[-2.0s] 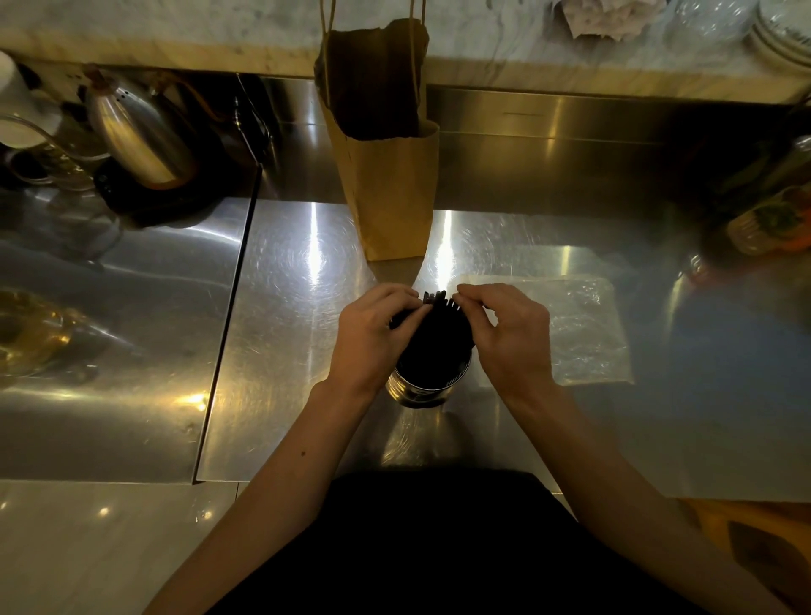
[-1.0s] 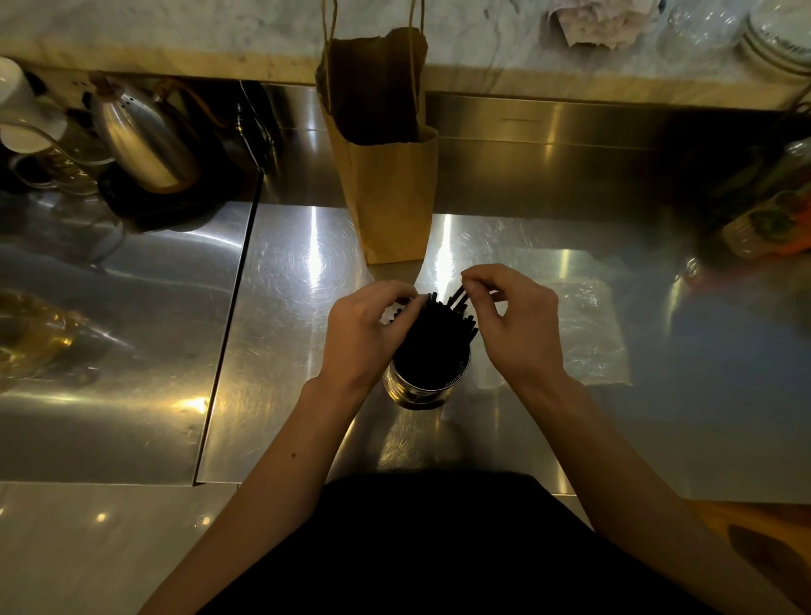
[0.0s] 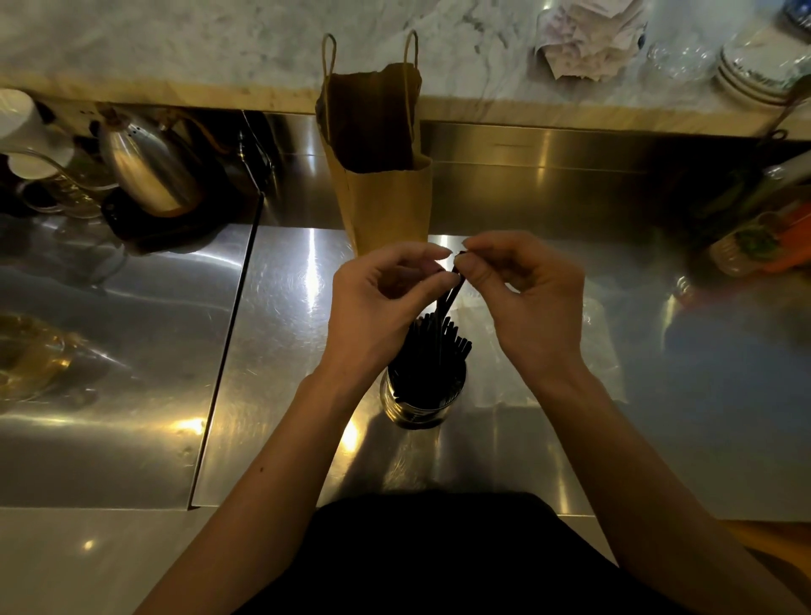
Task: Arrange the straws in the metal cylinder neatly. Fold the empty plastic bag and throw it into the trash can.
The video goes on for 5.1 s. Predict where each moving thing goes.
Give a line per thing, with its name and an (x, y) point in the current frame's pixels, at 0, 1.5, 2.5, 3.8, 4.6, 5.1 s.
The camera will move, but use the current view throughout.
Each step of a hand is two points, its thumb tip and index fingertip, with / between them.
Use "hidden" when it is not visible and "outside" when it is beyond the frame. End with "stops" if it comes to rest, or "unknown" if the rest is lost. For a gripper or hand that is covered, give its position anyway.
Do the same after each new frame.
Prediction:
small bunch of black straws: (445, 302) (421, 285) (444, 233) hidden hidden hidden
left hand: (449, 278)/(442, 253) (342, 241)/(336, 228) (433, 331)/(436, 325) (425, 352)/(424, 340) (428, 314)/(430, 290) (609, 344)/(609, 322)
right hand: (461, 258)/(467, 239) (455, 286)/(437, 287) (442, 247)/(428, 251) (451, 339)/(436, 316) (486, 335)/(502, 297) (595, 320)/(595, 286)

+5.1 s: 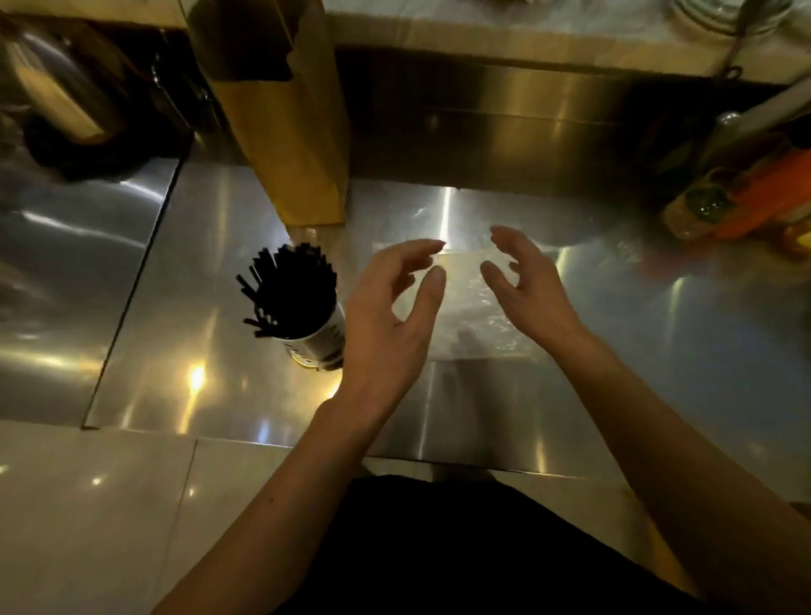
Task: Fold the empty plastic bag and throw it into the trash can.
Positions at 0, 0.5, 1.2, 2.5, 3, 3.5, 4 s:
clear plastic bag: (471, 304) (471, 304) (459, 293) (415, 13) outside (382, 7) (426, 150)
left hand: (440, 269)/(443, 245) (462, 355)/(460, 358) (429, 323)/(426, 322) outside outside (245, 64)/(275, 10) outside
right hand: (483, 262)/(491, 228) (462, 259)/(455, 231) (481, 247)/(481, 249) outside outside (541, 13)/outside (562, 21)/(541, 14)

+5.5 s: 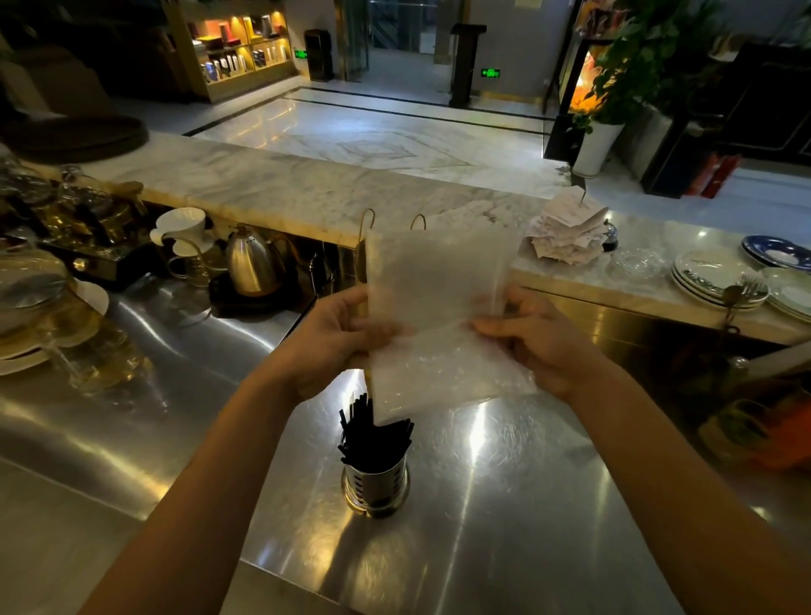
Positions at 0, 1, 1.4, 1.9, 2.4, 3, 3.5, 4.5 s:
clear plastic bag: (441, 325) (340, 295) (244, 301) (20, 347) hidden hidden hidden hidden
left hand: (394, 327)/(405, 303) (317, 302)/(327, 274) (209, 306)/(222, 289) outside unknown
right hand: (473, 331)/(460, 302) (409, 223)/(383, 226) (277, 304)/(269, 275) (80, 340)/(57, 306) outside unknown

